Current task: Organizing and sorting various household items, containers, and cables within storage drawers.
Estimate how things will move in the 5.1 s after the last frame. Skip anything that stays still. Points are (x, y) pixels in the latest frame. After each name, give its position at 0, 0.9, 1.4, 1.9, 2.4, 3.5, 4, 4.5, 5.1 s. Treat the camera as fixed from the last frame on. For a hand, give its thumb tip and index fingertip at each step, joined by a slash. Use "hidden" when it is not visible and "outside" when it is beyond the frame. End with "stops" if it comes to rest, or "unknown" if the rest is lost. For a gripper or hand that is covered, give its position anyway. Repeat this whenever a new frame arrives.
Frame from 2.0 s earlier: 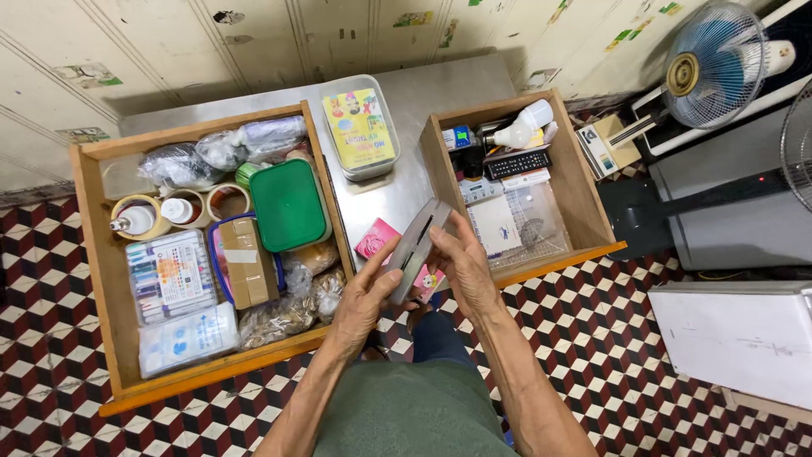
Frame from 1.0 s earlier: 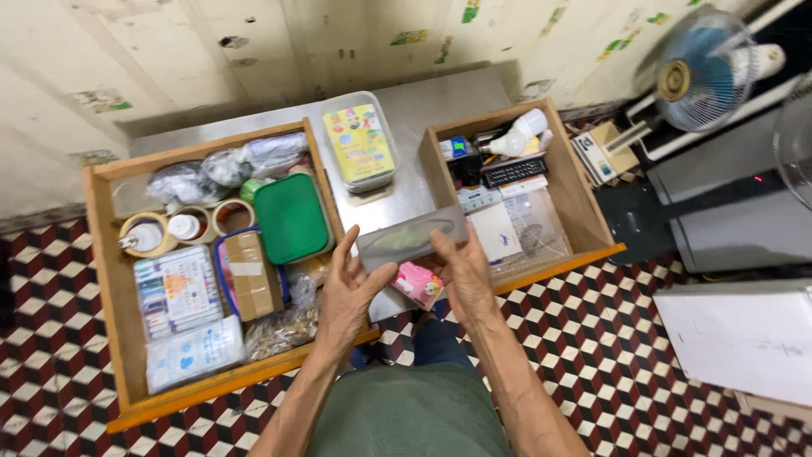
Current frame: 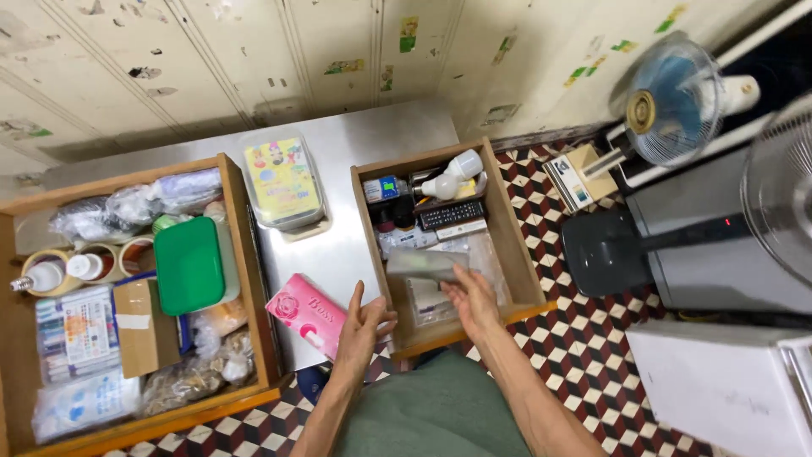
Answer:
grey translucent case: (426, 264) (407, 245) (415, 250) (417, 249) (415, 243) (412, 244) (416, 250) (417, 253) (401, 242)
black remote control: (452, 215) (452, 215) (452, 215) (466, 220) (474, 263) (459, 217) (445, 216) stops
left hand: (379, 301)/(359, 283) (388, 334)/(389, 327) (418, 252)/(414, 265) (410, 246)/(414, 265) (413, 239)/(409, 261) (415, 254)/(407, 262) (409, 266)/(410, 269) (411, 266)/(416, 270) (343, 314)/(286, 340)
right hand: (456, 269)/(457, 265) (427, 236)/(437, 238) (453, 228)/(451, 240) (471, 221)/(476, 231) (481, 265)/(488, 271) (470, 222)/(466, 230) (441, 245)/(447, 249) (440, 247)/(446, 248) (439, 261)/(441, 258)

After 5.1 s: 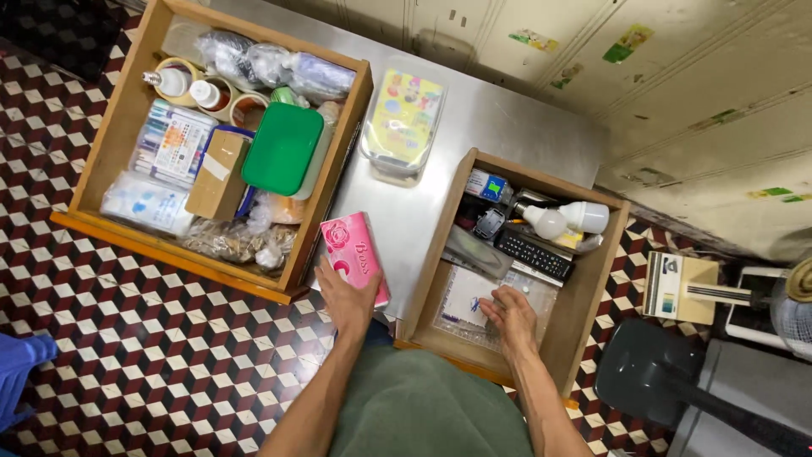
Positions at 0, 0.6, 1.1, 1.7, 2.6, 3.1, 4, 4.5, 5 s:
pink tissue pack: (354, 258) (365, 253) (362, 251) (351, 270) (500, 300) (474, 334) (468, 327) (466, 317) (466, 317)
left hand: (382, 272)/(323, 258) (330, 258)/(361, 257) (327, 266)/(362, 268) (379, 242)/(359, 194) (405, 229)/(405, 219) (445, 314)/(455, 295) (392, 270)/(397, 267) (287, 155)/(294, 169) (267, 178)/(265, 162)
right hand: (498, 290)/(501, 286) (497, 265)/(496, 253) (408, 204)/(420, 181) (368, 275)/(379, 227) (500, 333)/(498, 271) (496, 311)/(496, 288) (444, 326)/(447, 290) (423, 295)/(445, 267) (406, 300)/(425, 282)

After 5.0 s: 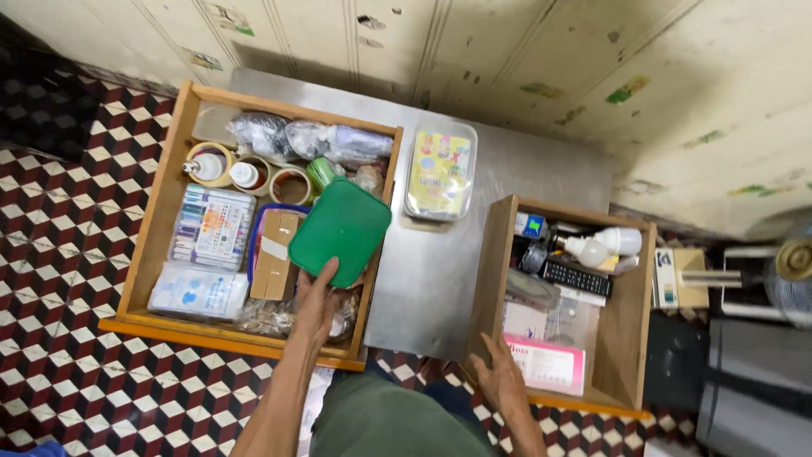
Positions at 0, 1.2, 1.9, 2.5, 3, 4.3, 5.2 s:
pink tissue pack: (543, 364) (546, 372) (546, 367) (561, 363) (615, 377) (598, 339) (598, 339)
green plastic lid: (340, 232) (503, 374) (480, 381) (483, 377) (501, 369) (501, 364) (339, 282)
white plastic container: (344, 241) (498, 377) (478, 384) (481, 379) (499, 371) (499, 366) (342, 286)
left hand: (334, 263)/(318, 244) (488, 384)/(471, 365) (462, 393)/(436, 385) (466, 386)/(437, 379) (481, 371)/(463, 359) (488, 364)/(461, 345) (299, 274)/(294, 265)
right hand: (472, 355)/(482, 332) (586, 374)/(576, 368) (548, 393)/(525, 340) (553, 388)/(540, 328) (611, 358)/(628, 342) (535, 339)/(536, 327) (381, 306)/(382, 310)

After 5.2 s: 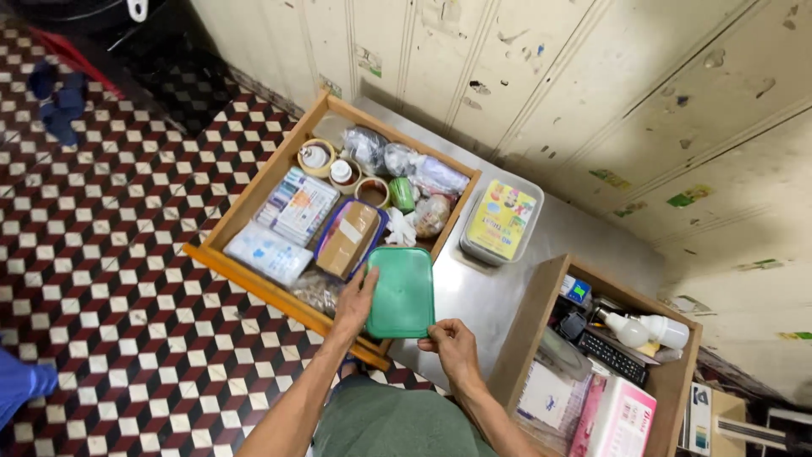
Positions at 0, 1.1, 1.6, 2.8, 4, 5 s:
green plastic lid: (400, 292) (416, 274) (416, 274) (416, 274) (427, 258) (467, 245)
white plastic container: (400, 297) (423, 282) (423, 282) (423, 282) (431, 267) (465, 252)
taped brown cardboard box: (348, 239) (564, 361) (676, 400) (685, 385) stops
left hand: (375, 269)/(364, 263) (526, 380)/(571, 337) (625, 403)/(665, 375) (544, 375)/(543, 342) (441, 291)/(410, 234) (439, 191)/(462, 194)
right hand: (432, 327)/(432, 331) (595, 377)/(586, 368) (702, 442)/(703, 440) (584, 392)/(595, 361) (468, 283)/(470, 272) (498, 237)/(491, 233)

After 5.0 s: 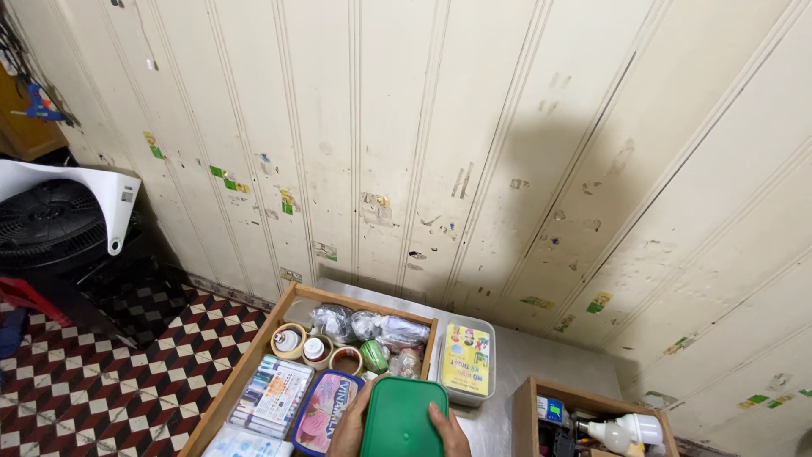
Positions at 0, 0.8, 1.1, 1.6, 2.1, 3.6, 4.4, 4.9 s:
green plastic lid: (405, 420) outside outside outside outside outside outside outside
white plastic container: (405, 428) outside outside outside outside outside outside outside
left hand: (369, 374)/(390, 371) (461, 455)/outside outside outside outside outside outside outside
right hand: (432, 404)/(426, 400) (567, 448)/(544, 432) outside/(565, 444) outside outside outside outside outside

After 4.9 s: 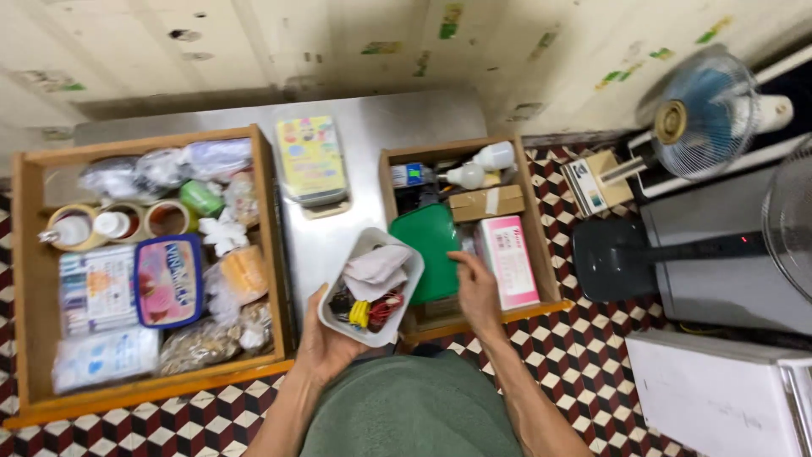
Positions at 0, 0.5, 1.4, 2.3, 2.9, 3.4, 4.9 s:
green plastic lid: (428, 251) (459, 234) (268, 66) (326, 191) (415, 254) (405, 276) (405, 276)
white plastic container: (372, 287) (386, 270) (258, 135) (271, 254) (253, 302) stops
clear box with yellow label: (311, 155) (311, 155) (311, 155) (319, 235) (301, 243) stops
folded white paper: (377, 268) (377, 268) (377, 268) (377, 268) (377, 268) (309, 255) (307, 282)
left hand: (325, 289)/(365, 283) (340, 285)/(375, 274) (266, 183)/(308, 191) (265, 308)/(300, 294) (272, 314)/(253, 312) (303, 256)/(304, 253) (303, 298)/(311, 278)
right hand: (459, 269)/(448, 255) (495, 250)/(491, 236) (326, 86)/(308, 73) (361, 211)/(357, 199) (455, 250)/(454, 238) (411, 265)/(409, 251) (338, 263)/(340, 265)

